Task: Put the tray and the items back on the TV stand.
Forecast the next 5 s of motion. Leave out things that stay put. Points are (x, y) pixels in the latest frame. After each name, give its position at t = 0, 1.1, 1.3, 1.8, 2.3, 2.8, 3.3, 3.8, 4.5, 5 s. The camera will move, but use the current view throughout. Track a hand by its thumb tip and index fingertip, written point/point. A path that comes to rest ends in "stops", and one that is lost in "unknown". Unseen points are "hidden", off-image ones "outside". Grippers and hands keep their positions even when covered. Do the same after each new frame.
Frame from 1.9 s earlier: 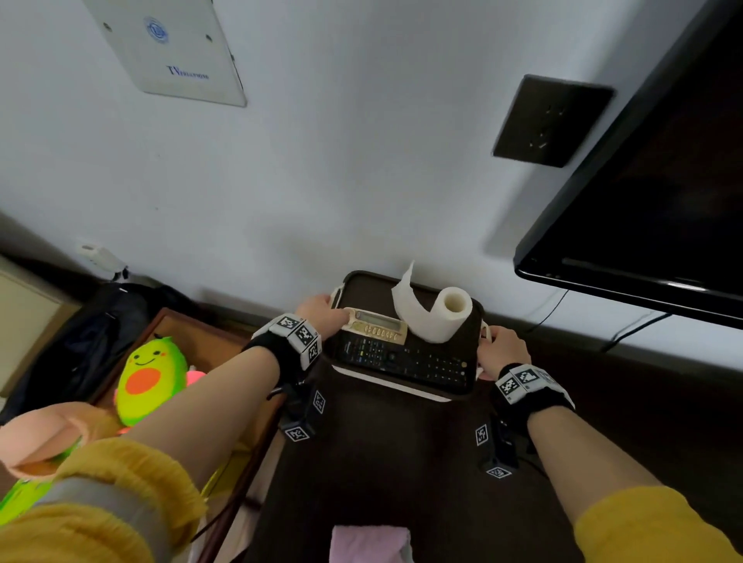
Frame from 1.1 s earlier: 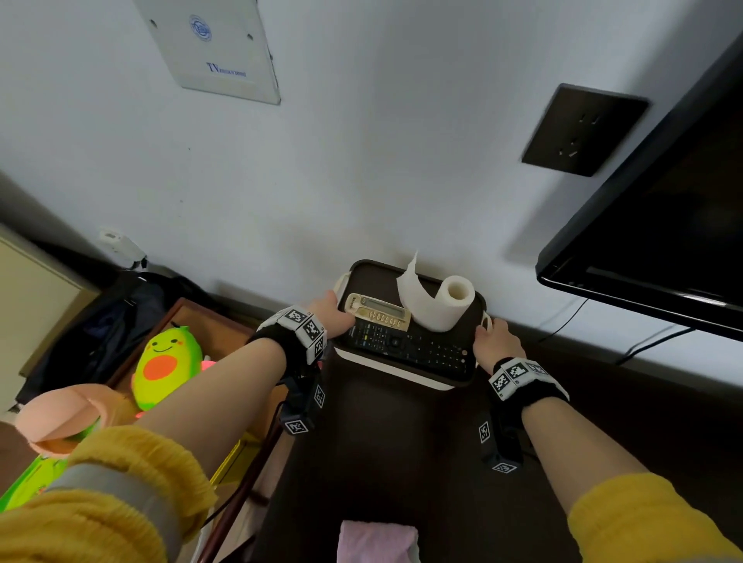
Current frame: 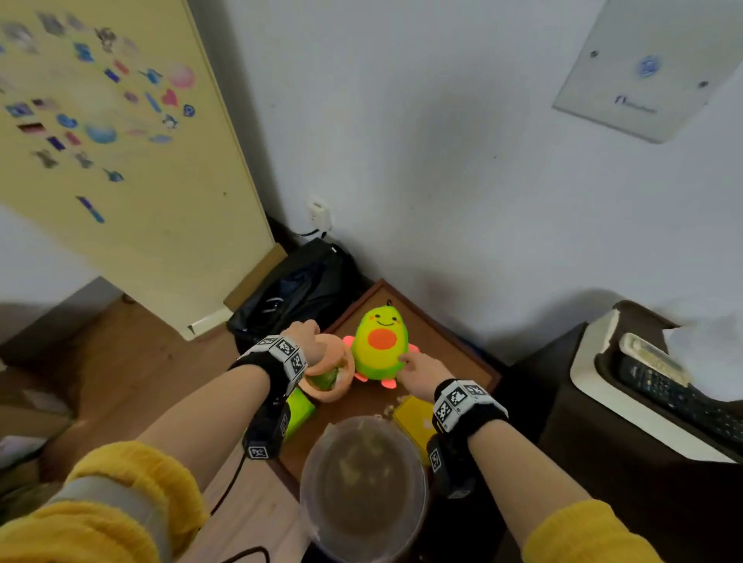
green tissue pack: (297, 410) (286, 398) (285, 399) (262, 375) (369, 379) outside outside outside outside outside
small peach swing-lid bin: (327, 368) (316, 360) (318, 361) (306, 338) (462, 363) outside outside outside outside outside
left hand: (321, 344)/(314, 329) (299, 434)/(280, 375) (280, 427)/(277, 372) (259, 405)/(254, 343) (356, 412)/(353, 314) outside/(693, 451) outside outside outside outside
right hand: (398, 374)/(398, 359) (309, 401)/(309, 351) (316, 406)/(310, 353) (300, 381)/(302, 325) (422, 389)/(453, 319) outside outside outside outside outside

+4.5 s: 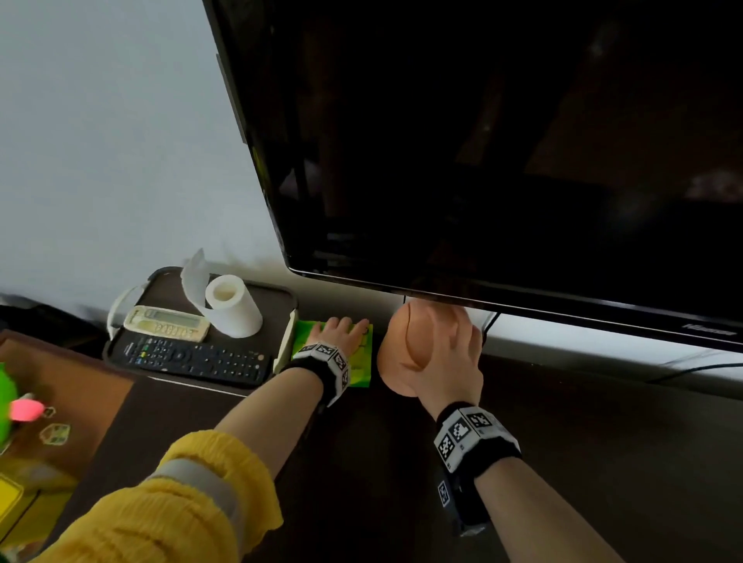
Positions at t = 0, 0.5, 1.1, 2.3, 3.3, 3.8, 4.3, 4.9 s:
avocado plush toy: (7, 406) (7, 406) (7, 406) (7, 406) (7, 406) outside outside outside
yellow box: (14, 501) (14, 501) (14, 501) (14, 501) (14, 501) outside outside outside
left hand: (336, 376)/(364, 315) (339, 373)/(369, 313) (336, 386)/(362, 318) outside outside outside outside outside
right hand: (398, 363)/(432, 303) (391, 352)/(425, 299) (385, 370)/(411, 306) outside outside outside outside outside

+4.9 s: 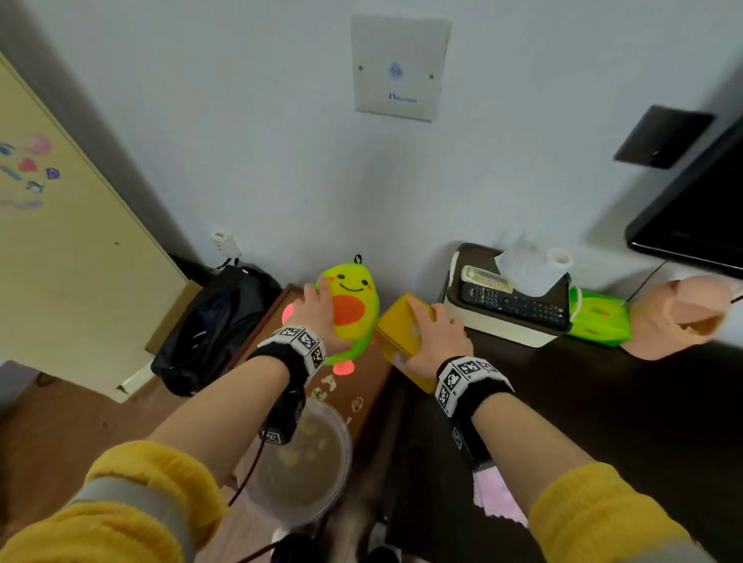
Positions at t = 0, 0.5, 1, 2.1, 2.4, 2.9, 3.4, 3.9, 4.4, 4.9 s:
avocado plush toy: (345, 309) (418, 310) (566, 349) outside outside (734, 336) (708, 335) (706, 335) (702, 329) (734, 328)
yellow box: (409, 337) (494, 356) (648, 419) outside outside outside outside outside outside outside
left hand: (353, 344)/(321, 275) (426, 356)/(406, 271) (592, 407)/(579, 312) outside outside outside outside/(733, 319) outside/(736, 319) (741, 341)/(732, 310) outside
right hand: (394, 354)/(410, 303) (481, 377)/(512, 314) (670, 453)/(688, 377) outside outside outside outside outside outside outside

